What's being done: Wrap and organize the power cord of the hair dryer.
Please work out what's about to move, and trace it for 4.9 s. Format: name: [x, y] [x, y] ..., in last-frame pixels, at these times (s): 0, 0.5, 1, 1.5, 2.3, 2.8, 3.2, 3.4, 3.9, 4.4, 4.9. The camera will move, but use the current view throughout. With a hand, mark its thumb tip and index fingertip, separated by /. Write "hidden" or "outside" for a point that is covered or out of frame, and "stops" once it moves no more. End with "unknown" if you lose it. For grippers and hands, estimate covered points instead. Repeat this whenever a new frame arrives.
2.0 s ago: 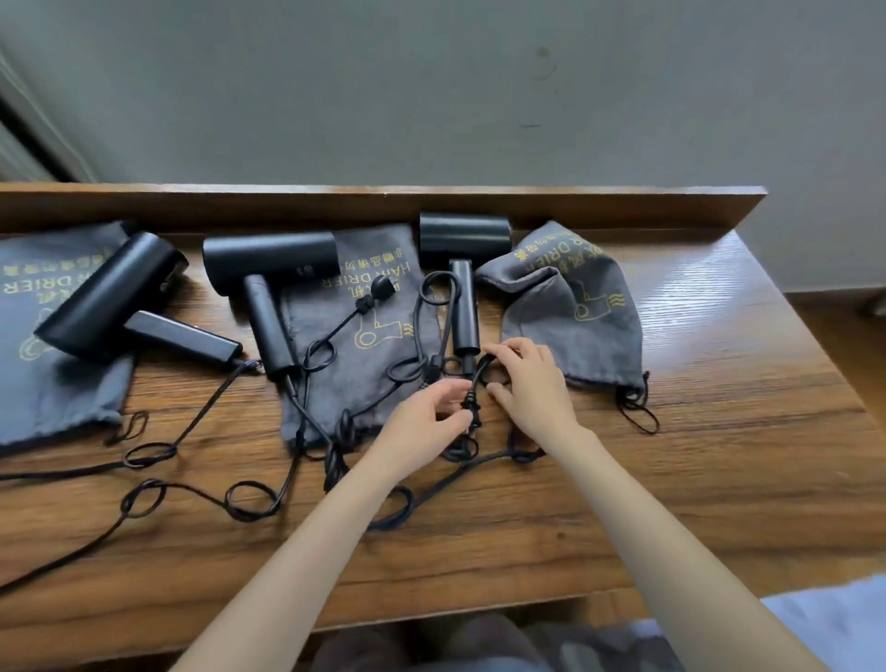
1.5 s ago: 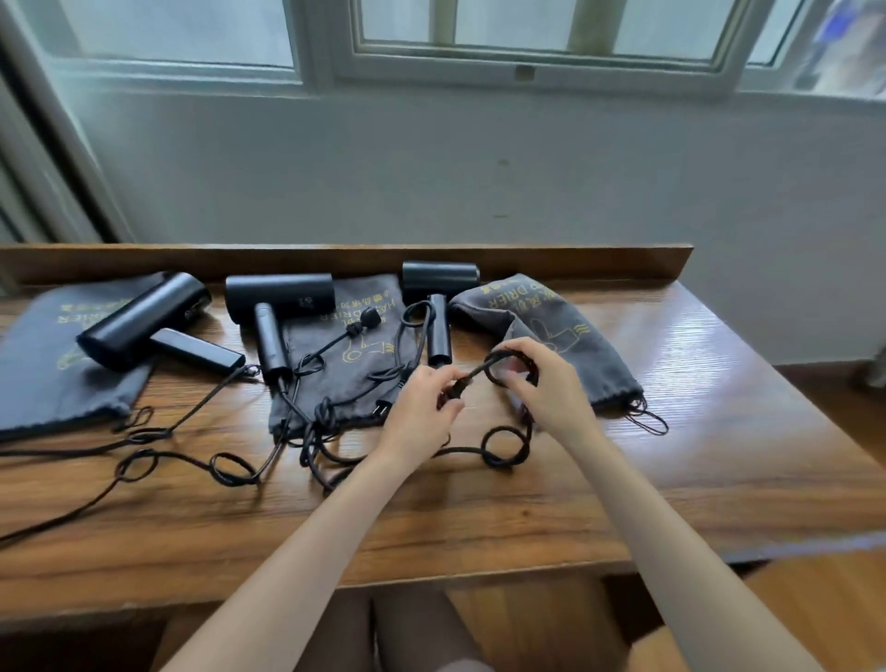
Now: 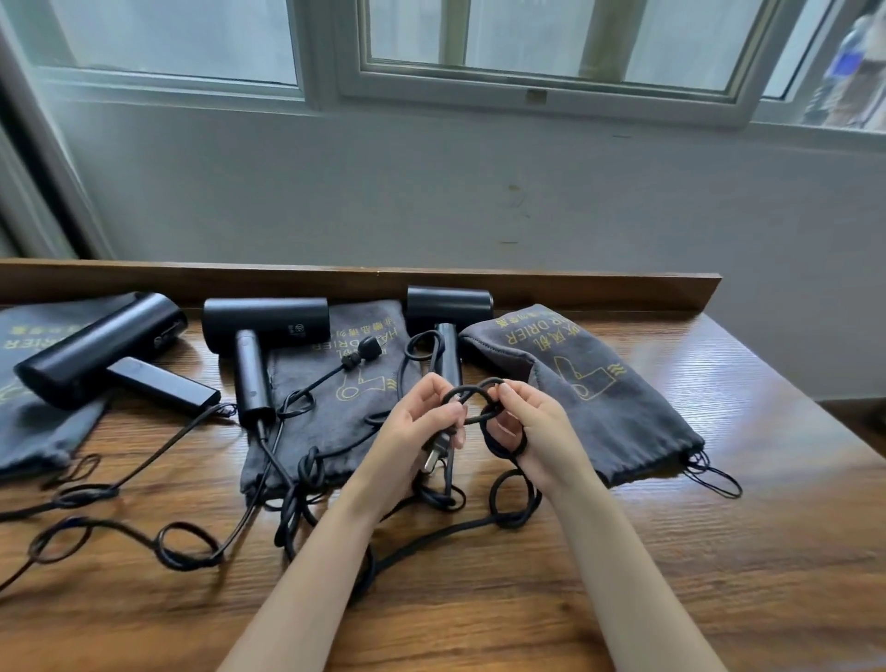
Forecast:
black power cord: [487, 430] [489, 419] [504, 434] [497, 437] [458, 433] [481, 428] [459, 430] [482, 427] [490, 395] [497, 399] [499, 418]
left hand: [472, 411]/[456, 412] [469, 427]/[464, 384] [476, 419]/[473, 396] [455, 410]/[444, 419] [425, 381]/[456, 379] [444, 373]/[459, 353] [384, 362]/[403, 337] [442, 336]/[450, 340] [447, 345]/[438, 360] [471, 365]/[484, 381] [474, 359]/[483, 376]
right hand: [496, 385]/[488, 393] [498, 387]/[488, 383] [492, 370]/[492, 401] [532, 370]/[527, 389] [492, 416]/[449, 403] [504, 357]/[497, 349] [501, 366]/[518, 367] [499, 367]/[505, 365] [518, 354]/[520, 350] [529, 319]/[502, 330] [510, 346]/[491, 302]

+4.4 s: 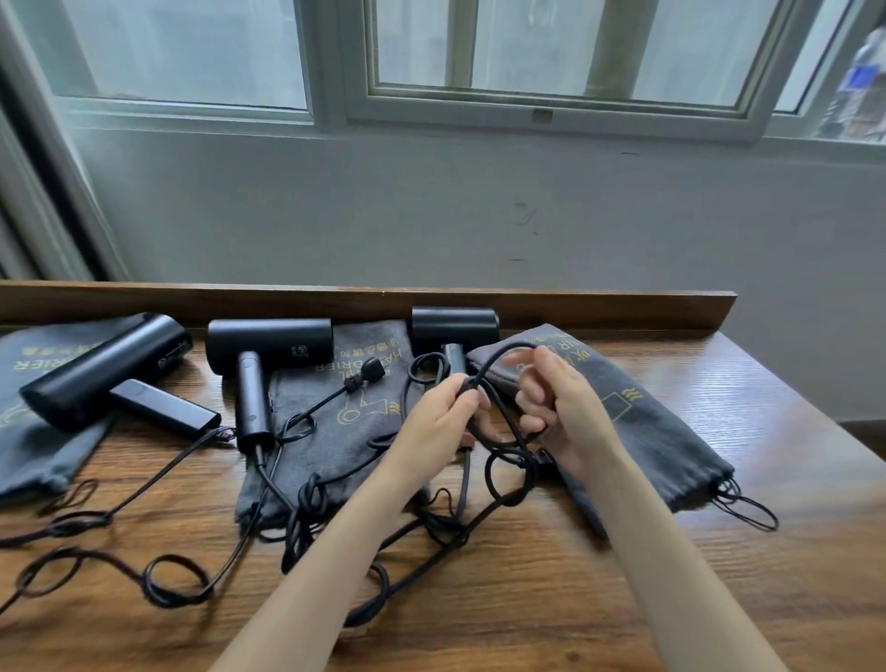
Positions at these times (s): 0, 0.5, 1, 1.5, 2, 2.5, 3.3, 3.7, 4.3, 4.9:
black power cord: [498, 430] [501, 450] [475, 442] [500, 442] [534, 438] [432, 372] [496, 420] [476, 452] [459, 446] [460, 455]
left hand: [473, 391]/[486, 409] [477, 385]/[486, 402] [402, 367]/[422, 385] [447, 366]/[480, 357] [529, 437]/[524, 419] [420, 392]/[401, 381] [470, 410]/[479, 376] [464, 417]/[480, 407] [389, 397]/[380, 381] [408, 349]/[425, 352]
right hand: [533, 344]/[505, 355] [513, 372]/[493, 326] [604, 342]/[589, 359] [534, 384]/[519, 371] [513, 392]/[498, 406] [580, 396]/[590, 425] [501, 409]/[501, 431] [477, 419]/[479, 413] [492, 440]/[515, 441] [497, 425]/[512, 439]

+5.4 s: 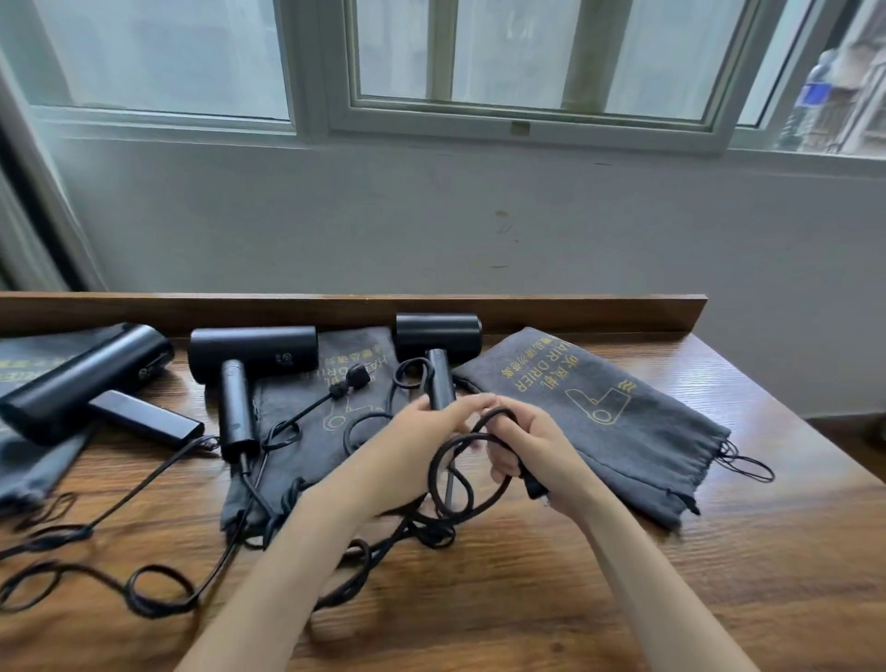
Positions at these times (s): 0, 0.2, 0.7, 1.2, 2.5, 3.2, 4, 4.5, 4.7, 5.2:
black power cord: [464, 471] [474, 470] [452, 448] [492, 444] [515, 417] [487, 412] [460, 429] [454, 441] [437, 434] [453, 440]
left hand: [463, 436]/[500, 402] [477, 446]/[492, 461] [430, 386]/[447, 402] [496, 426]/[497, 420] [366, 438]/[379, 425] [305, 378]/[315, 338] [358, 358]/[354, 336] [411, 390]/[414, 403] [378, 372]/[384, 397] [430, 413]/[456, 437]
right hand: [482, 414]/[470, 427] [490, 415]/[492, 432] [497, 424]/[503, 426] [490, 404]/[511, 425] [493, 321]/[491, 330] [528, 342]/[510, 344] [549, 442]/[529, 435] [431, 407]/[411, 403] [443, 431]/[429, 448] [448, 424]/[446, 420]

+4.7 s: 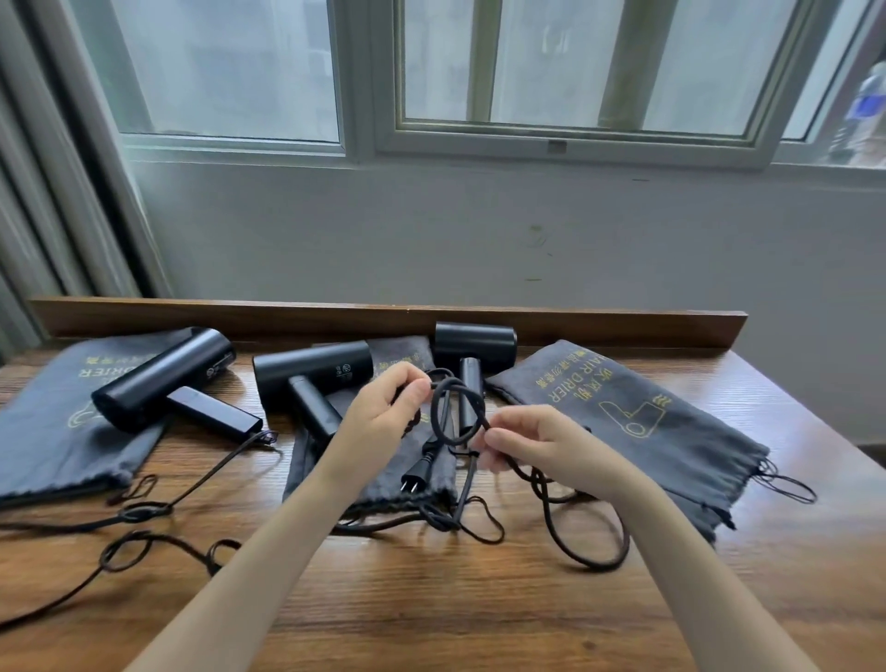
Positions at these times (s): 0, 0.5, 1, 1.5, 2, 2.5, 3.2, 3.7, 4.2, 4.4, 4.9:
black power cord: [478, 436] [492, 443] [478, 444] [508, 475] [461, 439] [480, 481] [475, 462] [449, 402] [461, 317] [506, 308] [584, 387]
left hand: [426, 377]/[431, 400] [471, 417]/[495, 440] [386, 364]/[405, 372] [483, 432]/[497, 429] [339, 345]/[353, 339] [507, 420]/[519, 402] [495, 431]/[519, 421] [402, 298]/[417, 276] [448, 221]/[454, 199] [513, 215]/[512, 192] [508, 441]/[522, 424]
right hand: [483, 434]/[470, 449] [487, 428]/[486, 424] [487, 435]/[492, 443] [496, 443]/[499, 444] [503, 462]/[530, 460] [504, 444]/[512, 444] [504, 428]/[503, 417] [550, 459]/[530, 464] [531, 459]/[495, 449] [461, 394]/[450, 396] [587, 322]/[559, 304]

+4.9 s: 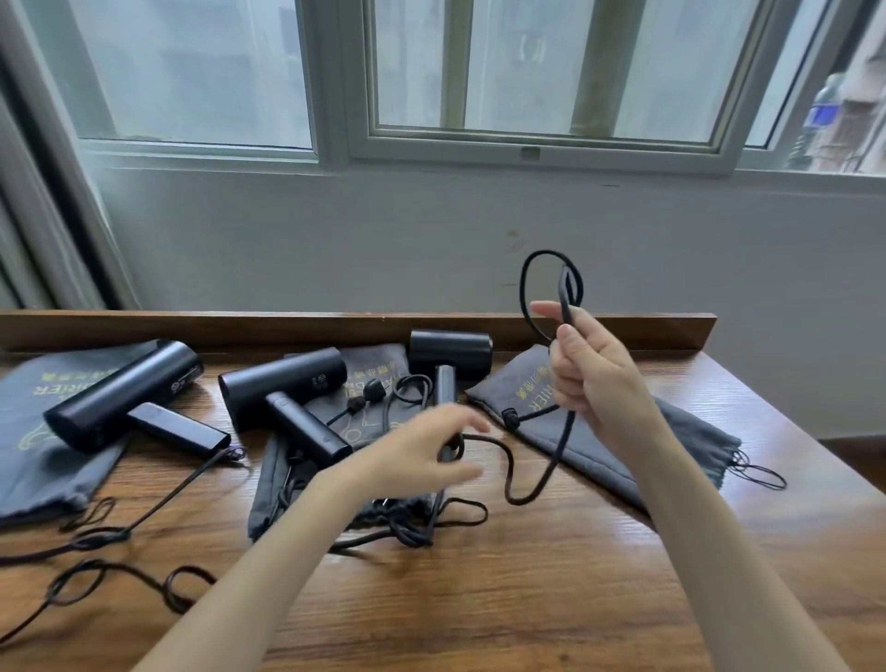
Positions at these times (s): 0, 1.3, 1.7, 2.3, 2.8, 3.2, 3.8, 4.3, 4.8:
black power cord: [554, 395] [507, 451] [523, 453] [509, 461] [486, 456] [451, 426] [477, 431] [470, 421] [449, 397]
left hand: [480, 451]/[495, 432] [433, 405]/[445, 395] [435, 427]/[440, 429] [446, 428]/[445, 440] [440, 425]/[421, 466] [330, 378]/[347, 391] [471, 424]/[457, 422] [421, 423]/[426, 409] [363, 323]/[360, 364]
right hand: [556, 329]/[528, 312] [486, 424]/[476, 453] [485, 456]/[492, 491] [463, 448]/[460, 477] [440, 428]/[452, 473] [497, 408]/[500, 450] [493, 406]/[500, 446] [490, 394]/[497, 427] [501, 368]/[495, 409]

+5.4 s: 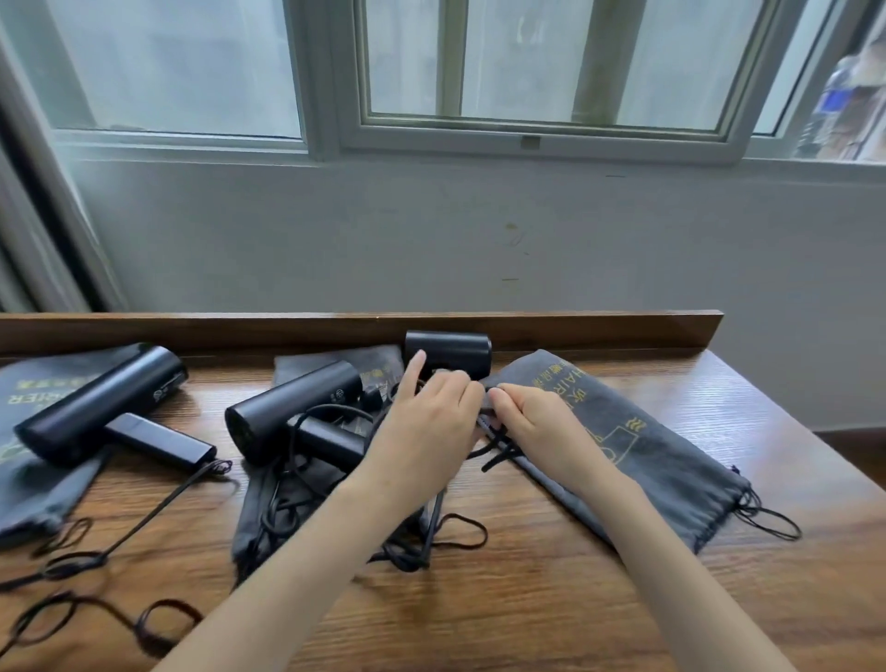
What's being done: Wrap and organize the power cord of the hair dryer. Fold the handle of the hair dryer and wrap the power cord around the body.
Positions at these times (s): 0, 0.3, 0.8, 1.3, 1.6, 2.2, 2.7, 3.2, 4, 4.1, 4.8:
black hair dryer: [296, 414] [296, 414] [296, 414] [296, 414] [296, 414] [296, 414] [296, 414] [296, 414] [300, 409] [313, 412] [297, 434]
black power cord: [464, 436] [451, 424] [397, 421] [417, 427] [441, 416] [408, 391] [474, 353] [540, 396] [556, 436] [548, 429] [657, 437]
left hand: [462, 420]/[465, 411] [442, 388]/[434, 411] [255, 369]/[288, 353] [493, 464]/[481, 437] [397, 348]/[398, 376] [380, 250]/[401, 277] [443, 299]/[449, 301] [460, 382]/[479, 391] [377, 420]/[385, 379] [396, 421]/[407, 381] [369, 358]/[351, 334]
right hand: [486, 386]/[490, 425] [480, 366]/[484, 410] [504, 390]/[508, 426] [494, 397]/[497, 429] [511, 400]/[513, 427] [501, 429]/[495, 390] [550, 334]/[537, 325] [618, 308]/[598, 325] [625, 454]/[602, 385] [562, 426]/[555, 362] [652, 339]/[637, 343]

